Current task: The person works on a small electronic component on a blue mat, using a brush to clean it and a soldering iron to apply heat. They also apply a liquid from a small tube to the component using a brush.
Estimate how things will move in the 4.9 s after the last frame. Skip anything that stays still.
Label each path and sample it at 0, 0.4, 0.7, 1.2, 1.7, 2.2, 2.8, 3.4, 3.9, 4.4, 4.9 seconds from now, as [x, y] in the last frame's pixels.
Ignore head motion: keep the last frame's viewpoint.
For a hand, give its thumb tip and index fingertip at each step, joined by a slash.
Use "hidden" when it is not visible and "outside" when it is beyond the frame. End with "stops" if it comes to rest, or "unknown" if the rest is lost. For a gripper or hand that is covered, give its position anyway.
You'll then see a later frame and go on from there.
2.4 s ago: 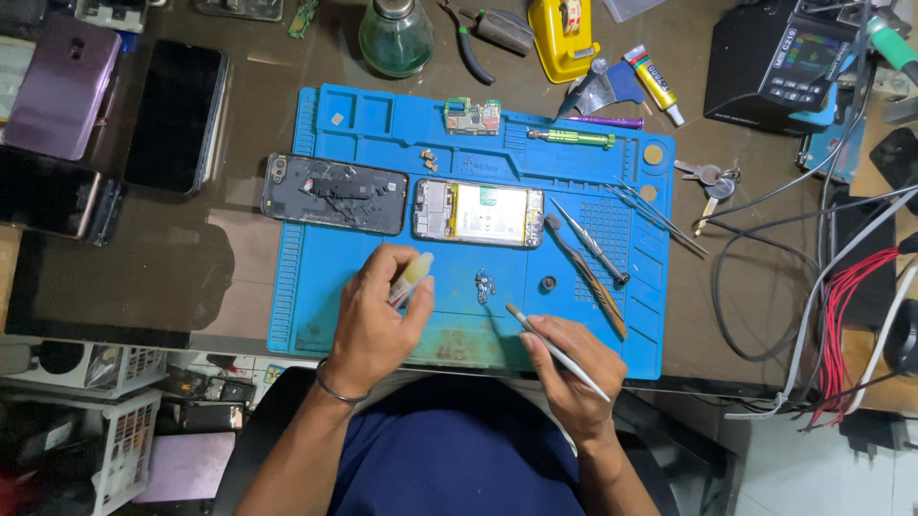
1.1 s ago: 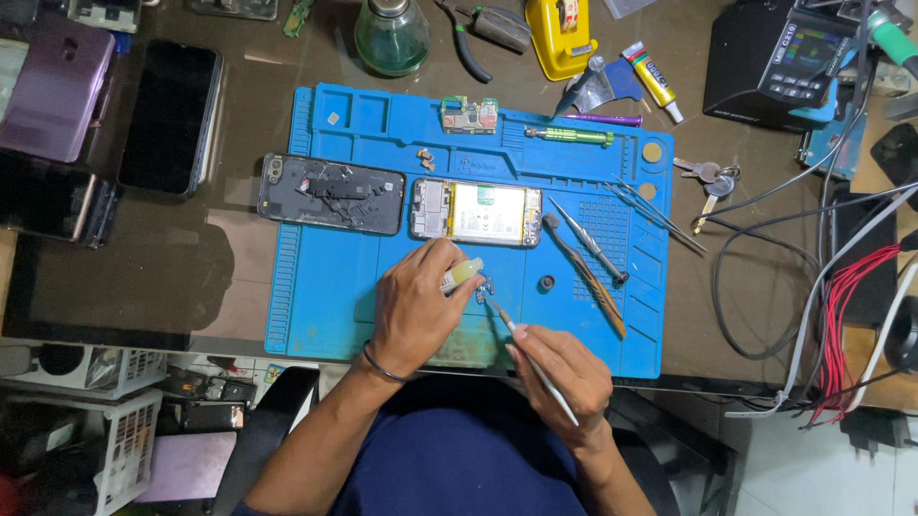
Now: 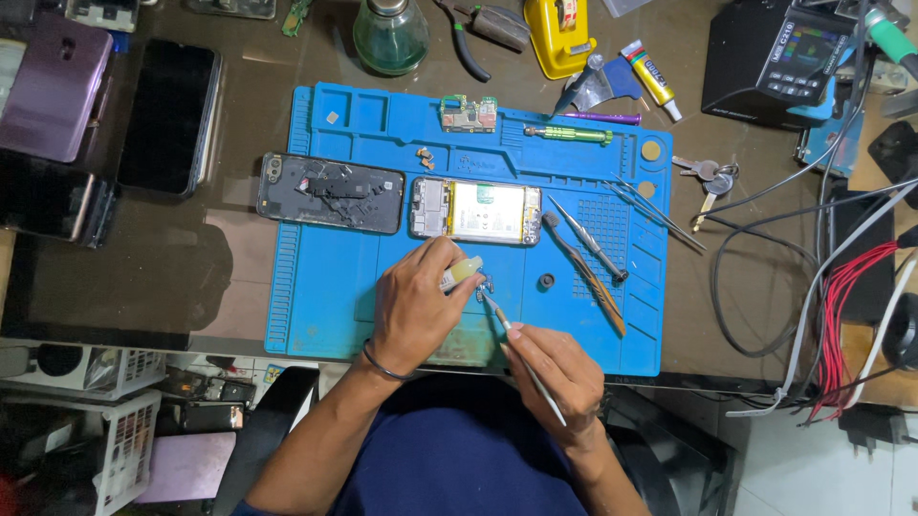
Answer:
small translucent tube of yellowish flux: [460, 272] [460, 272] [459, 272] [460, 273] [461, 272] [460, 274] [459, 275] [418, 256] [415, 201] [506, 285] [515, 304]
small black tube cap: [546, 281] [546, 281] [546, 281] [546, 281] [546, 281] [546, 281] [546, 281] [546, 281] [546, 281] [554, 285] [543, 301]
silver craft knife: [528, 364] [529, 367] [529, 368] [534, 365] [539, 365] [537, 369] [533, 371] [577, 359] [625, 338] [609, 291] [598, 309]
left hand: [483, 278]/[457, 273] [483, 278]/[456, 273] [483, 278]/[457, 273] [482, 277]/[457, 272] [483, 278]/[457, 271] [481, 278]/[456, 276] [481, 278]/[454, 276] [428, 260]/[438, 266] [431, 208]/[424, 181] [521, 300]/[517, 263] [525, 319]/[528, 285]
right hand: [510, 347]/[510, 334] [511, 347]/[510, 336] [511, 347]/[512, 337] [513, 348]/[516, 336] [517, 351]/[519, 338] [516, 351]/[518, 340] [514, 353]/[515, 342] [561, 354]/[560, 340] [594, 349]/[584, 328] [558, 291]/[560, 288] [550, 321]/[556, 316]

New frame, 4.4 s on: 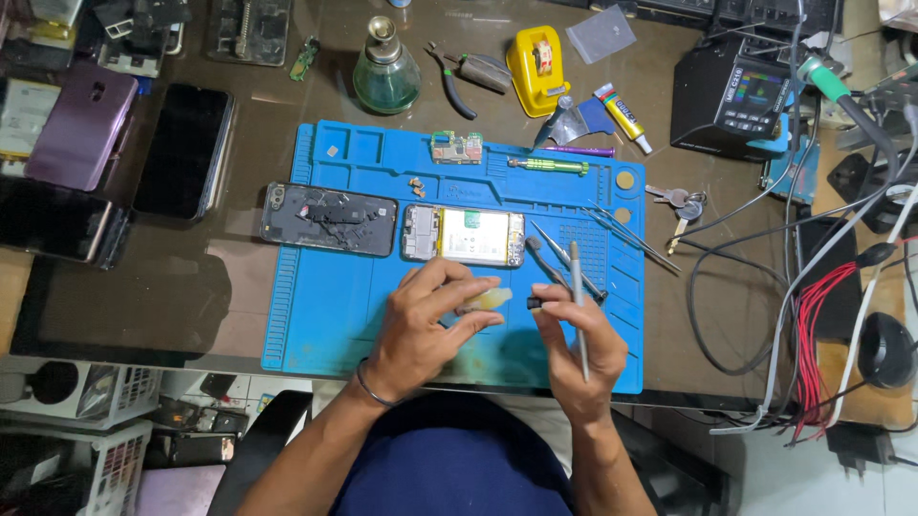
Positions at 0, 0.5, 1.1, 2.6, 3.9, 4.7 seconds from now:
small translucent tube of yellowish flux: [488, 300] [498, 318] [382, 211] [384, 2] stops
small black tube cap: [535, 302] [524, 315] [400, 195] outside stops
silver craft knife: [579, 302] [570, 316] [575, 323] [592, 237] [540, 188] [540, 188]
left hand: [502, 315]/[498, 280] [508, 334]/[509, 301] [399, 209]/[394, 198] [274, 54]/outside [417, 291]/[428, 263] [416, 295]/[426, 271]
right hand: [538, 307]/[539, 303] [529, 333]/[533, 328] [555, 348]/[547, 314] [610, 264]/[578, 245] [830, 122]/[847, 99] [824, 95]/[842, 83]

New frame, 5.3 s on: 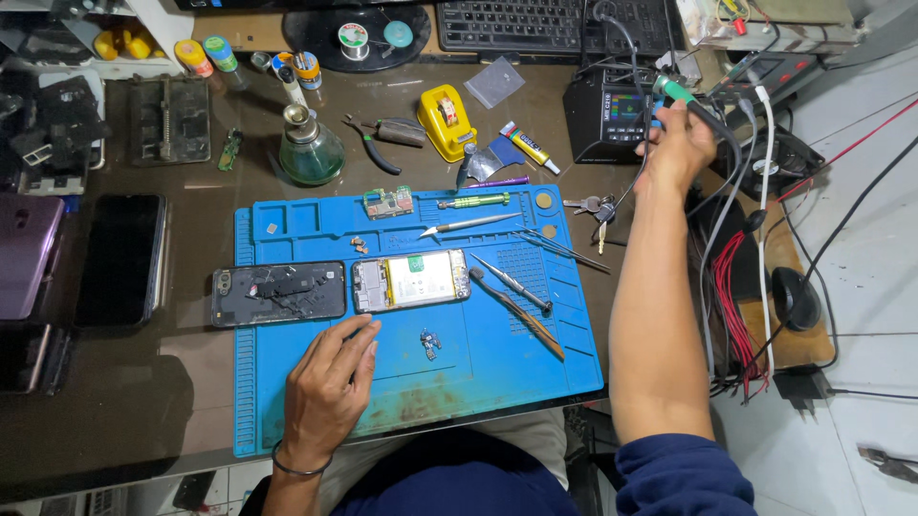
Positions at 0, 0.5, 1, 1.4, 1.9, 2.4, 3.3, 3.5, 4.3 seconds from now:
soldering iron with green grip: [677, 92] [680, 94] [705, 105] [718, 284] [512, 368] [518, 368] [702, 140] [673, 148] [670, 147]
left hand: [373, 347]/[376, 323] [371, 348]/[376, 326] [369, 349]/[375, 327] [389, 354]/[389, 327] [427, 362]/[417, 324] [427, 359]/[406, 332] [427, 355]/[419, 324] stops
right hand: [679, 103]/[671, 107] [695, 102]/[695, 91] [722, 116]/[719, 108] [747, 308]/[735, 282] [505, 380]/[517, 360] [514, 380]/[524, 361] [701, 144]/[710, 136] [670, 142]/[678, 139] [670, 149]/[674, 141]

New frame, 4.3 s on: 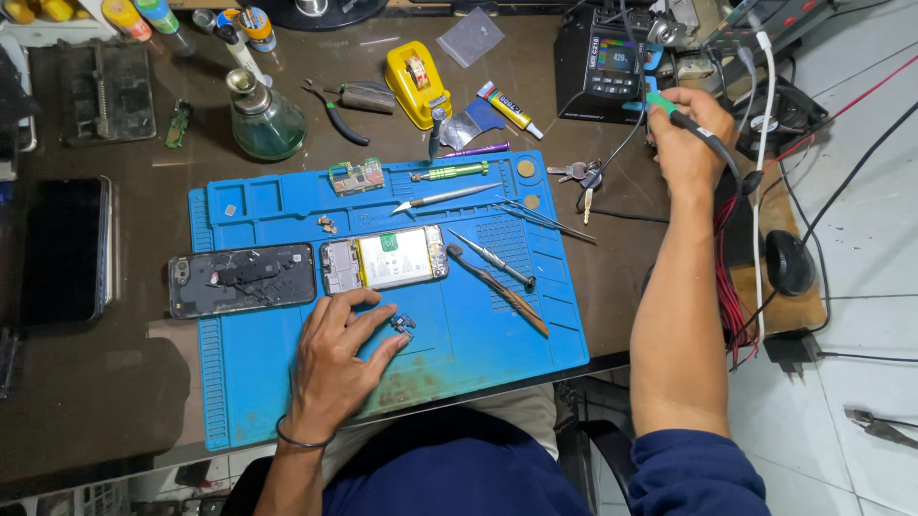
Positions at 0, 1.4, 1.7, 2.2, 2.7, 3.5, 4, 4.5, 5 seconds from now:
soldering iron with green grip: [661, 103] [689, 70] [659, 258] [481, 359] [463, 369] [458, 363] stops
left hand: [404, 339]/[394, 308] [404, 339]/[393, 312] [393, 328]/[388, 317] [411, 352]/[386, 322] [389, 327]/[383, 312] [394, 320]/[387, 312] stops
right hand: [661, 106]/[666, 96] [683, 67]/[687, 71] [657, 274]/[672, 249] [475, 372]/[473, 350] [461, 382]/[461, 360] [455, 378]/[454, 356] stops

